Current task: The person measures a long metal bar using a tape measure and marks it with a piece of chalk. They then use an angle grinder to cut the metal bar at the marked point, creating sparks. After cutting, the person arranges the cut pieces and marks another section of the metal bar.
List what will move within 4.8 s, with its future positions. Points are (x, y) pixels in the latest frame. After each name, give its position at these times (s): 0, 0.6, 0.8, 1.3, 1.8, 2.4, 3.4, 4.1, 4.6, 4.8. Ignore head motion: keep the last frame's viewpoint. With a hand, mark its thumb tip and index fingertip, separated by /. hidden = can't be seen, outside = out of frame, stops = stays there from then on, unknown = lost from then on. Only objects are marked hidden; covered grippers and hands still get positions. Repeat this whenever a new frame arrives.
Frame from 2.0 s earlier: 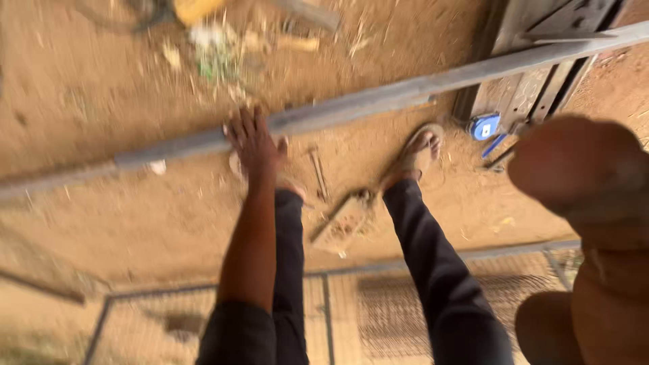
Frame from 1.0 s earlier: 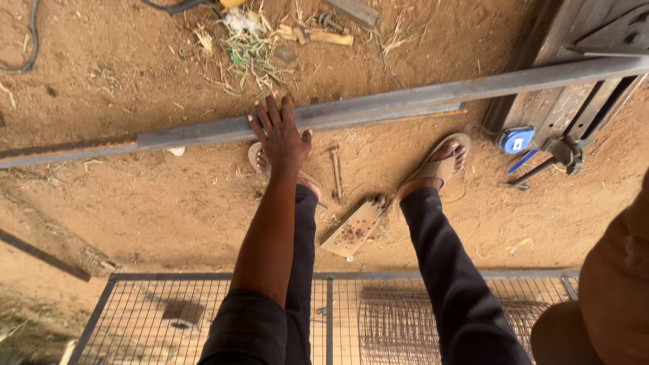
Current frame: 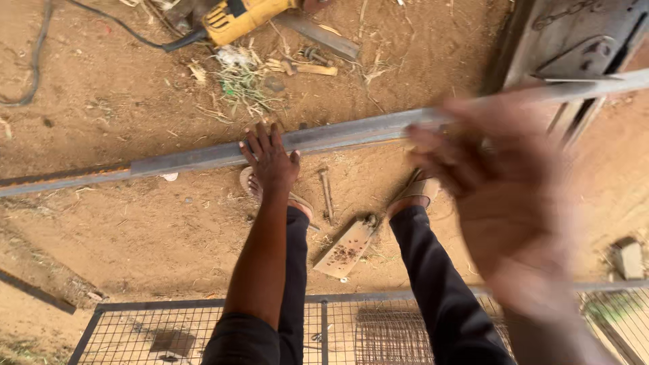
blue and white tape measure: (506, 170) (515, 166) (480, 154) (341, 168) (351, 149) (305, 103) (376, 107) (494, 70) (492, 76) (497, 74)
small piece of white chalk: outside outside outside outside outside outside hidden hidden outside (438, 29)
left hand: (296, 150)/(270, 121) (309, 156)/(291, 120) (382, 163)/(372, 136) (313, 172)/(324, 164) (86, 185)/(85, 188) (31, 132)/(40, 140) (5, 104)/outside outside outside (427, 25)/(424, 27)

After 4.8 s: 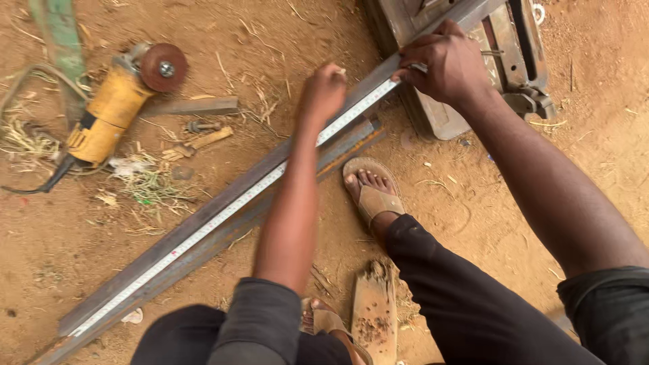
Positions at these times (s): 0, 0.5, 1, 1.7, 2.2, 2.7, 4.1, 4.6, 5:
blue and white tape measure: (417, 68) (408, 80) (344, 114) (349, 116) (350, 115) (350, 116) (349, 108) (356, 147) (352, 216)
small piece of white chalk: (342, 72) (320, 91) (240, 130) (300, 140) (302, 138) (302, 139) (263, 120) (267, 142) (336, 143)
left hand: (335, 76)/(336, 80) (317, 99)/(313, 98) (243, 131)/(245, 136) (300, 142)/(296, 137) (302, 138)/(298, 135) (302, 139)/(297, 135) (265, 124)/(262, 124) (273, 150)/(265, 141) (342, 154)/(338, 142)
right hand: (392, 77)/(403, 60) (389, 90)/(396, 73) (331, 117)/(338, 104) (336, 118)/(343, 109) (336, 118)/(345, 110) (336, 119)/(343, 110) (334, 117)/(343, 104) (338, 151)/(339, 140) (344, 200)/(349, 183)

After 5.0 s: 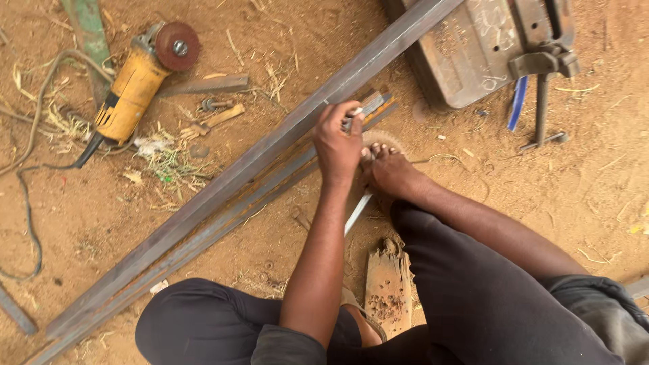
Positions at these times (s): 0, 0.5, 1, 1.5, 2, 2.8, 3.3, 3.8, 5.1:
blue and white tape measure: (373, 185) (453, 168) (503, 157) (495, 112) stops
small piece of white chalk: (357, 111) (450, 30) stops
yellow angle grinder: (138, 87) (138, 87) (150, 85) (176, 74) outside (490, 54) (472, 102) (435, 116) (409, 90)
long dark grey square metal bar: (279, 141) (279, 141) (279, 141) (279, 141) (279, 141) (279, 141) (279, 141) (243, 122) (231, 126)
left hand: (360, 117)/(356, 104) (326, 65)/(309, 40) (156, 122)/(111, 100) (201, 143)/(220, 71) (505, 118)/outside (433, 161)/(427, 139) (313, 161)/(306, 155) (273, 144)/(259, 130) (277, 141)/(262, 130)
right hand: (366, 169)/(370, 152) (430, 185)/(452, 126) (490, 150)/(514, 125) (311, 70)/(291, 6) unknown

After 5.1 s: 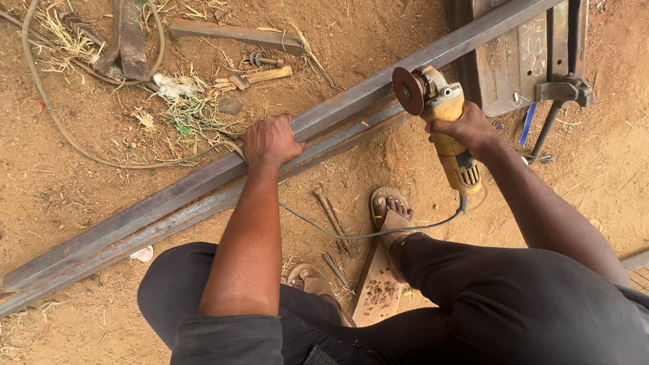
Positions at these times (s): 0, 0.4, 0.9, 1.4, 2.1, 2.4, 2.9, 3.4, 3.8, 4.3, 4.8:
yellow angle grinder: (448, 132) (449, 128) (445, 118) (441, 121) (437, 124) (436, 124) (435, 124) (435, 121) (430, 103) (439, 104) (437, 106)
long dark grey square metal bar: (309, 123) (311, 120) (314, 132) (318, 135) (319, 128) (318, 128) (317, 128) (317, 133) (315, 138) (313, 136) (308, 137)
left hand: (300, 148)/(284, 132) (300, 146)/(287, 130) (303, 144)/(287, 128) (296, 139)/(283, 121) (295, 139)/(281, 124) (294, 139)/(280, 123) (292, 139)/(279, 124) (292, 140)/(278, 126) (296, 142)/(282, 122) (296, 137)/(285, 117) (291, 138)/(283, 123)
right hand: (428, 131)/(436, 119) (429, 127)/(436, 116) (426, 118)/(432, 106) (422, 121)/(427, 113) (421, 125)/(431, 112) (419, 124)/(427, 113) (419, 123)/(424, 114) (419, 122)/(422, 113) (412, 100)/(419, 92) (419, 103)/(427, 93) (418, 105)/(422, 99)

